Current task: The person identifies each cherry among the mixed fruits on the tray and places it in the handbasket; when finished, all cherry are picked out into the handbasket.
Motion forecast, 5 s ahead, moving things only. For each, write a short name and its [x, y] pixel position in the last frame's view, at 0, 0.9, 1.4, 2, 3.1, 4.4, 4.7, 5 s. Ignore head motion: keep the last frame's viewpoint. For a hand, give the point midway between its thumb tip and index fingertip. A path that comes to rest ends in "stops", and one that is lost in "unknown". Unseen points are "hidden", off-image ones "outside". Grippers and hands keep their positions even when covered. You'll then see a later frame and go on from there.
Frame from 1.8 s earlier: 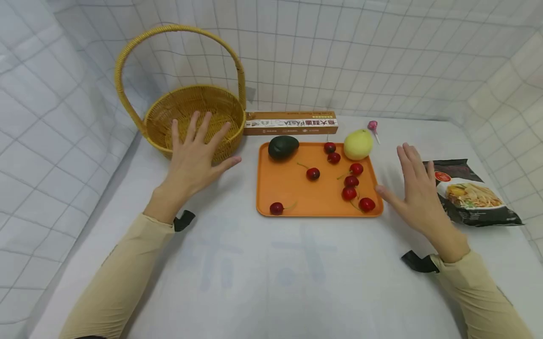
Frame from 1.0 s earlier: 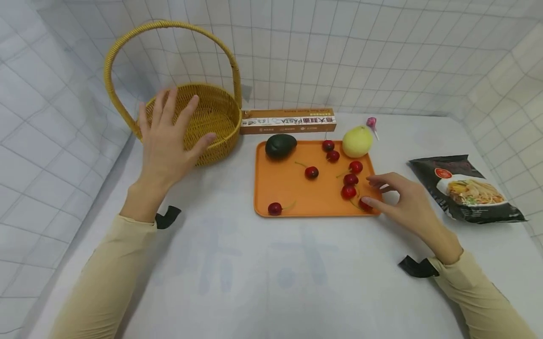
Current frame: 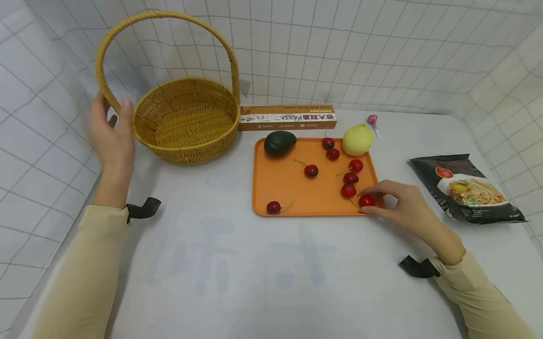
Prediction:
yellow wicker handbasket: [185, 111] [186, 112] [186, 116] [187, 126] stops
red cherry: [367, 202] [368, 200] [367, 200] [368, 199] [280, 140] [196, 129] stops
left hand: [109, 93] [133, 121] [132, 127] [129, 138] stops
right hand: [354, 203] [355, 201] [355, 200] [355, 199] [265, 141] [257, 122] [282, 113] [303, 116]

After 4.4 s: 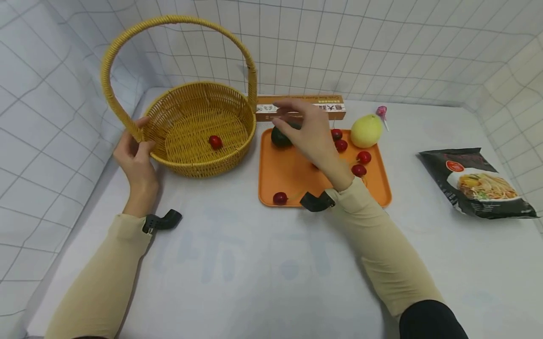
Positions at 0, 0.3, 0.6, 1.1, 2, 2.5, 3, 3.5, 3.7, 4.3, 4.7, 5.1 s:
red cherry: [336, 135] [336, 135] [336, 135] [335, 132] [311, 142] [313, 138] [286, 127] [239, 138] [233, 146] [217, 120] stops
right hand: [265, 113] [291, 104] [312, 108] [321, 130] [301, 144] [302, 140] [271, 132] [229, 139] [228, 134] [271, 138] [298, 146] [305, 158]

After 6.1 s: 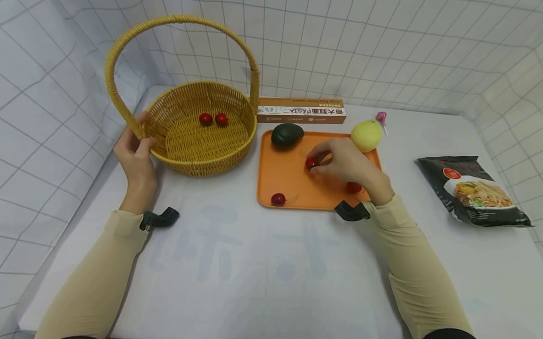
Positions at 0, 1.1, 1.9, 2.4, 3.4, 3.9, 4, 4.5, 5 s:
red cherry with a dark patch: [311, 163] [252, 133] [201, 154] stops
dark red cherry: [339, 150] [339, 150] hidden hidden [324, 156] [325, 147] [323, 143] [293, 131] [248, 135]
right hand: [301, 166] [244, 135] [280, 137] [320, 136] [310, 157] [311, 147] [310, 142] [280, 131] [235, 137]

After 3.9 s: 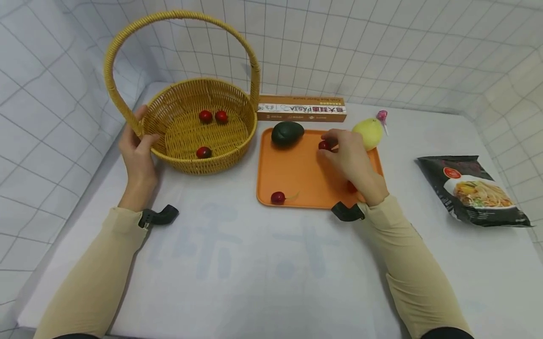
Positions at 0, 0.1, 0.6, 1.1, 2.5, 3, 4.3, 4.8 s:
dark red cherry: [325, 146] [323, 142] [294, 129] [248, 134] [208, 156] stops
right hand: [311, 145] [310, 141] [280, 130] [235, 135] [265, 184] [267, 200] stops

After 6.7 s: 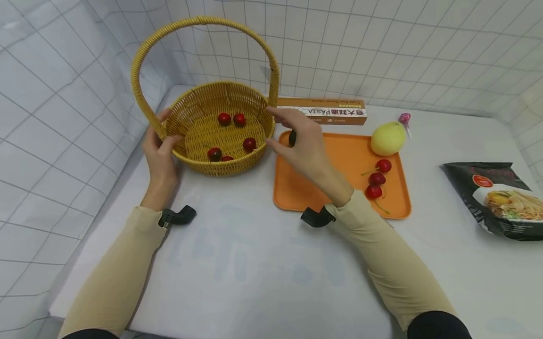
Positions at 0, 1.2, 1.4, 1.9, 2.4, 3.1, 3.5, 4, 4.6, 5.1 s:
red cherry: [384, 166] [384, 166] [384, 166] [379, 169] [362, 170] [339, 181] [333, 185] [330, 163] [277, 125] [255, 122]
right hand: [259, 125] [364, 157] [374, 161] [370, 168] [355, 170] [330, 182] [322, 187] [318, 164] [265, 128] [245, 122]

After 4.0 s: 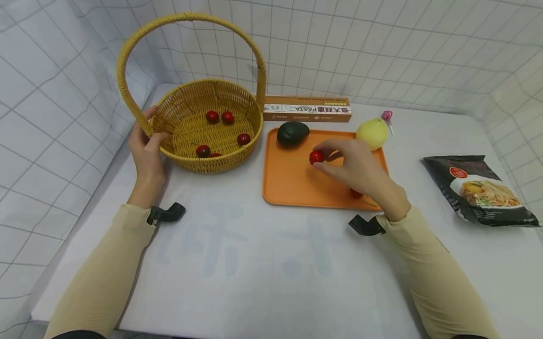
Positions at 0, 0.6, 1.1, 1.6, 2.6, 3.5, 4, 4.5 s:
red cherry: [316, 157] [265, 121] [243, 119] [194, 132] stops
dark red cherry: [360, 175] [360, 175] [360, 175] [360, 175] hidden [360, 179] [359, 177] [349, 169]
right hand: [305, 160] [254, 125] [233, 119] [248, 120] [311, 155] [351, 173] [348, 176] [338, 169]

